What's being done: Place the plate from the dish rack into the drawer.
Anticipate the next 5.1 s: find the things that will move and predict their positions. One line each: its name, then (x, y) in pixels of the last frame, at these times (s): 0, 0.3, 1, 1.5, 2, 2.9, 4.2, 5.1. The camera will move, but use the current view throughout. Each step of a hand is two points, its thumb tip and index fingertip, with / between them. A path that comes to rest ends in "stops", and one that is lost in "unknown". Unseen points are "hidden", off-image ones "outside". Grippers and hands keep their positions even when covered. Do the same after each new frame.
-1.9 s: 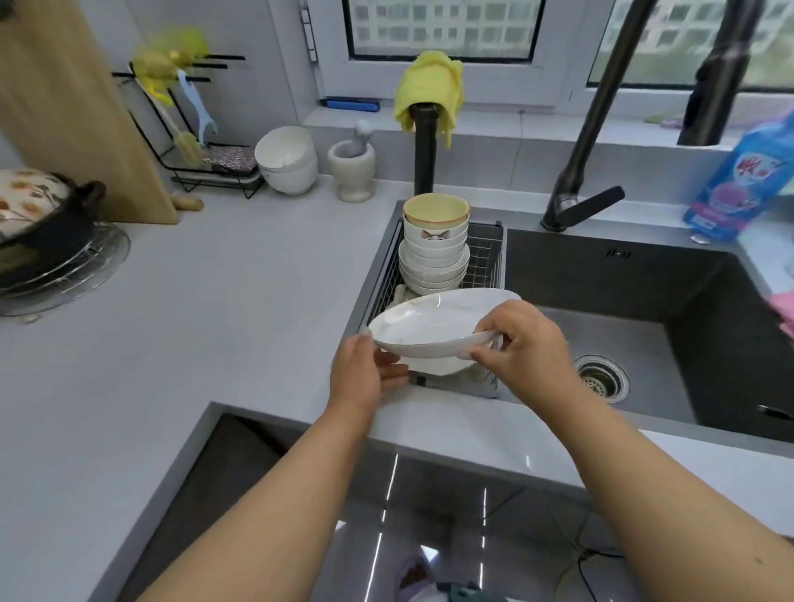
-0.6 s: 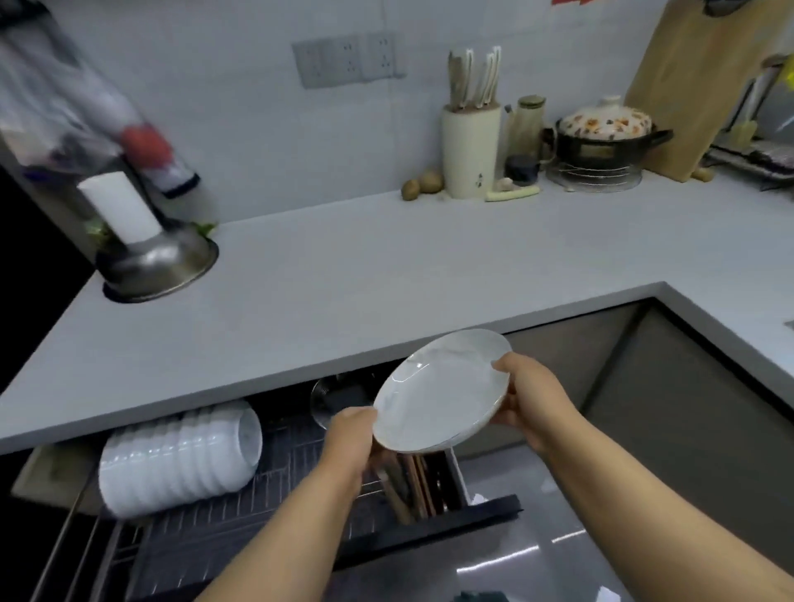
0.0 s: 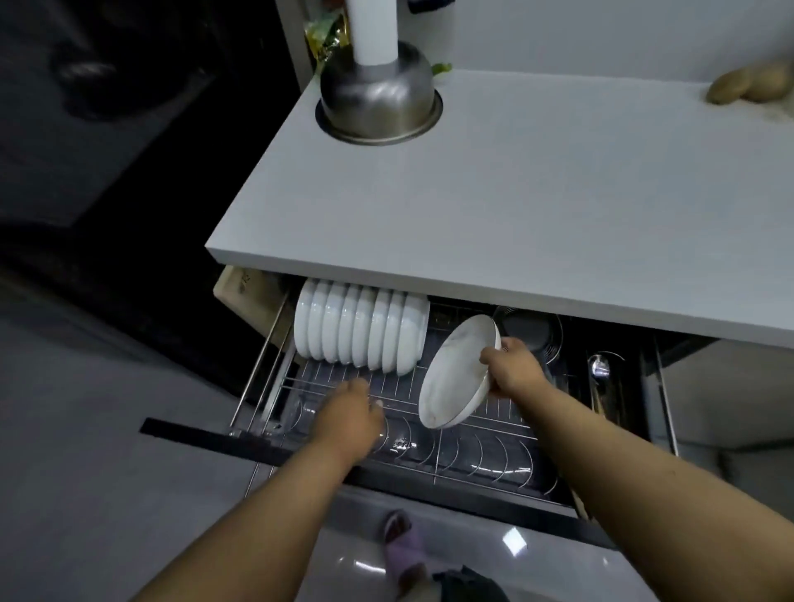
white oval plate: (457, 372) (444, 351) (433, 348) (432, 342) (431, 332) stops
left hand: (378, 396)/(368, 391) (378, 397)/(376, 384) (376, 410)/(377, 396) (378, 410)/(379, 396) (397, 411)/(394, 403) outside outside outside
right hand: (480, 357)/(480, 354) (454, 331)/(468, 326) (423, 311)/(433, 317) (420, 314)/(441, 311) (480, 364)/(488, 353) outside outside outside

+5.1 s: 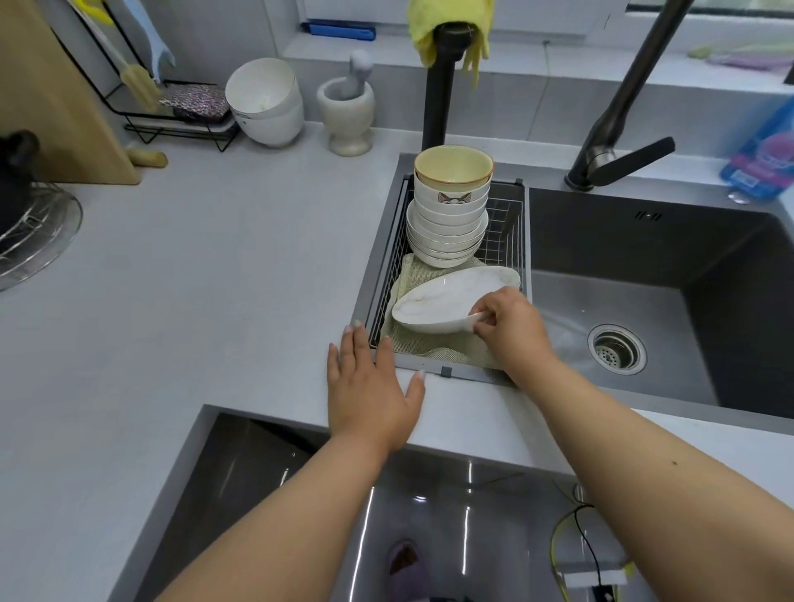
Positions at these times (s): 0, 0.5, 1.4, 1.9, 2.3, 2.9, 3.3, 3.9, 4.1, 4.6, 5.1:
white oval plate: (452, 300) (484, 324) outside hidden hidden hidden outside outside outside outside outside
left hand: (417, 365)/(382, 329) (375, 347)/(385, 363) outside unknown
right hand: (478, 325)/(473, 319) (536, 365)/(547, 362) outside unknown

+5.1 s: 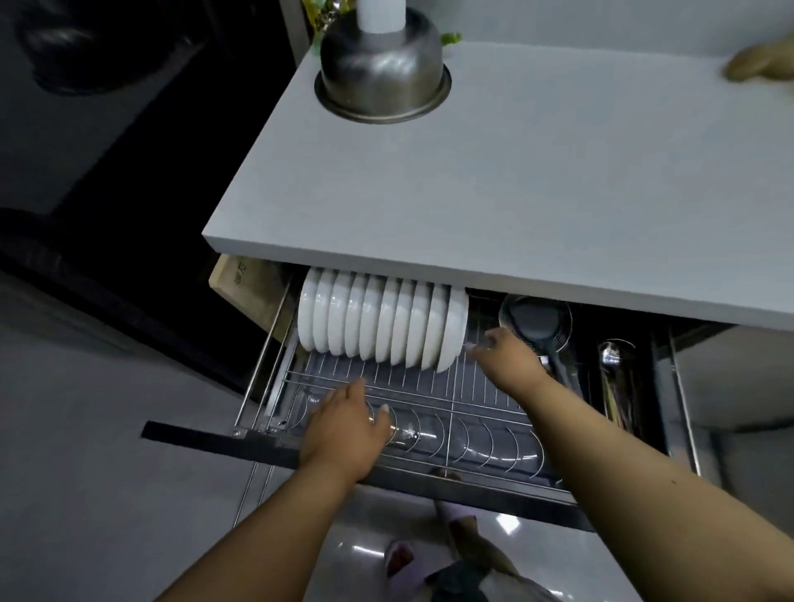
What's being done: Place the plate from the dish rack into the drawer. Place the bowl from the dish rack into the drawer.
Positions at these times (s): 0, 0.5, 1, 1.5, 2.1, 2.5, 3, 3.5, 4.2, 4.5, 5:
yellow bowl with orange rim: outside outside outside outside outside outside outside outside outside outside (593, 462)
left hand: (384, 400)/(361, 374) (550, 413)/(528, 367) outside outside outside outside outside outside outside outside (510, 434)/(521, 441)
right hand: (466, 343)/(480, 341) (683, 412)/(687, 401) outside outside outside outside outside outside outside outside (680, 459)/(646, 460)

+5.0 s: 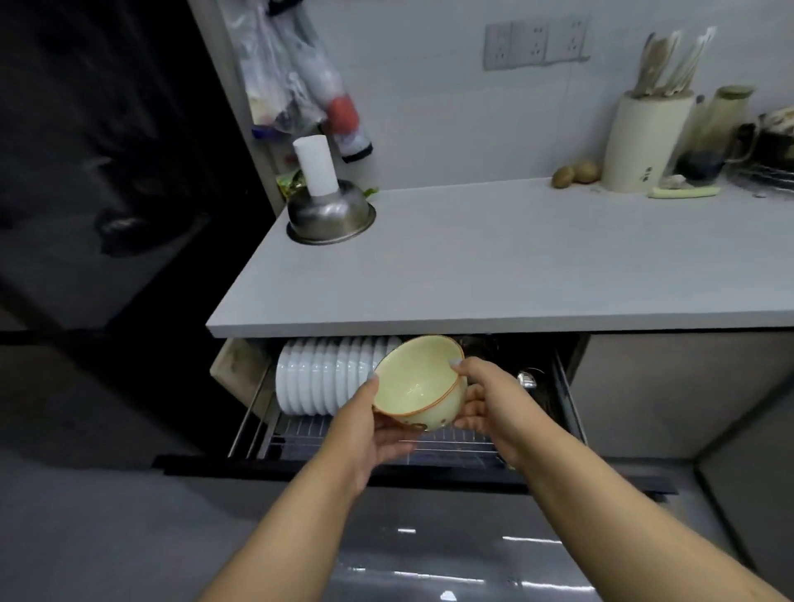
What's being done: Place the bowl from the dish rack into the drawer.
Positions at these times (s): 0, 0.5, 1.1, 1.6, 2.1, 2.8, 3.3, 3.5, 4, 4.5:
yellow bowl with orange rim: (419, 382) (286, 395) (290, 441) (277, 456) (283, 449) stops
left hand: (376, 376)/(397, 392) (195, 423)/(214, 431) (219, 426)/(204, 414) (218, 432)/(209, 428) (222, 427)/(209, 417) (374, 408)/(369, 384) (605, 420)/(589, 392) (747, 424)/(720, 393) outside outside
right hand: (451, 365)/(444, 375) (309, 376)/(311, 388) (278, 429)/(313, 426) (261, 448)/(292, 441) (279, 408)/(290, 416) (442, 381)/(449, 393) (745, 400)/(744, 413) outside outside outside

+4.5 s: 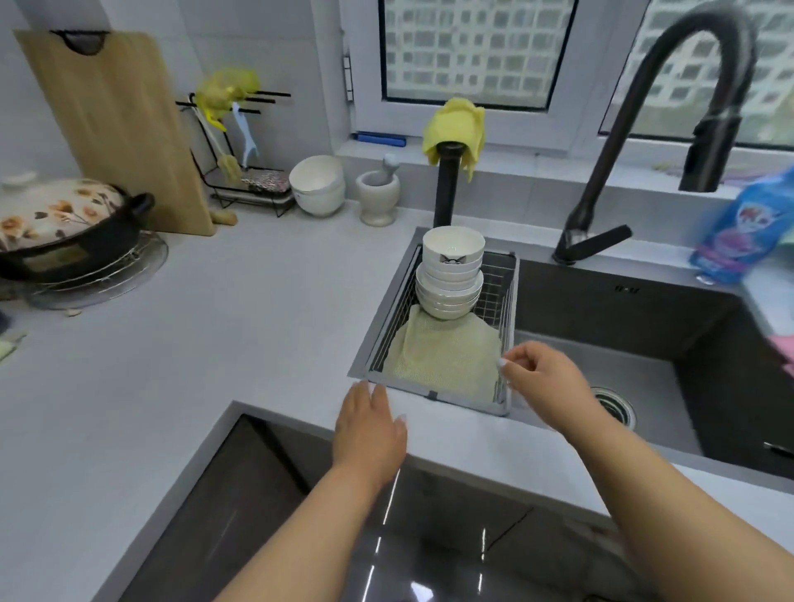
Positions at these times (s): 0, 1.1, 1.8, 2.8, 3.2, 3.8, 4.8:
white bowl with cartoon print: (453, 248) (452, 234) (357, 497) hidden hidden hidden hidden
left hand: (399, 407)/(374, 375) (408, 397)/(373, 370) (286, 530)/(317, 514) unknown
right hand: (496, 357)/(500, 366) (450, 248)/(460, 250) (391, 561)/(412, 544) unknown

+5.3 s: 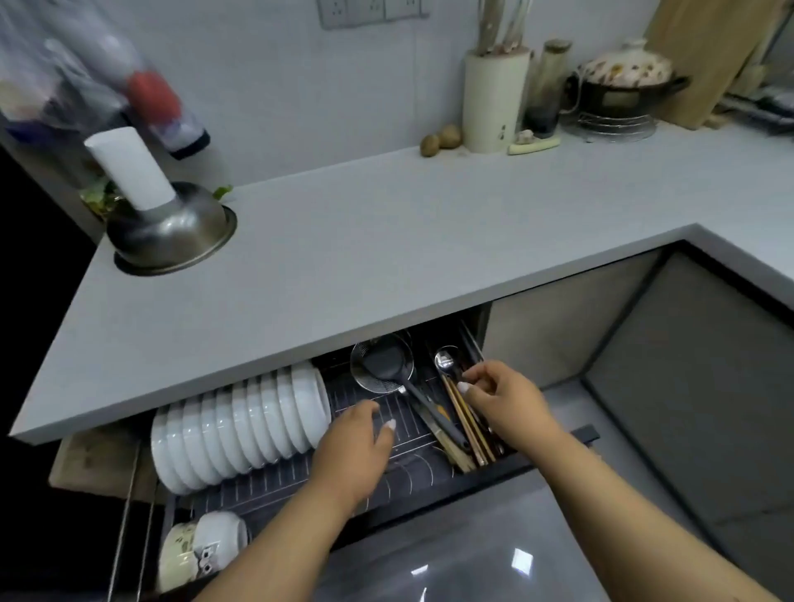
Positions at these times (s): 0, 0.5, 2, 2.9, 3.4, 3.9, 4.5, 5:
plain white bowl: outside outside outside outside outside (781, 288) (391, 406) (233, 495)
left hand: (392, 413)/(380, 397) (659, 359)/(634, 342) outside outside outside (701, 278)/(703, 301) (316, 419)/(342, 431) (124, 553)/(127, 559)
right hand: (460, 382)/(465, 380) (765, 339)/(764, 342) outside outside outside outside/(763, 298) (420, 383)/(413, 388) (257, 472)/(281, 466)

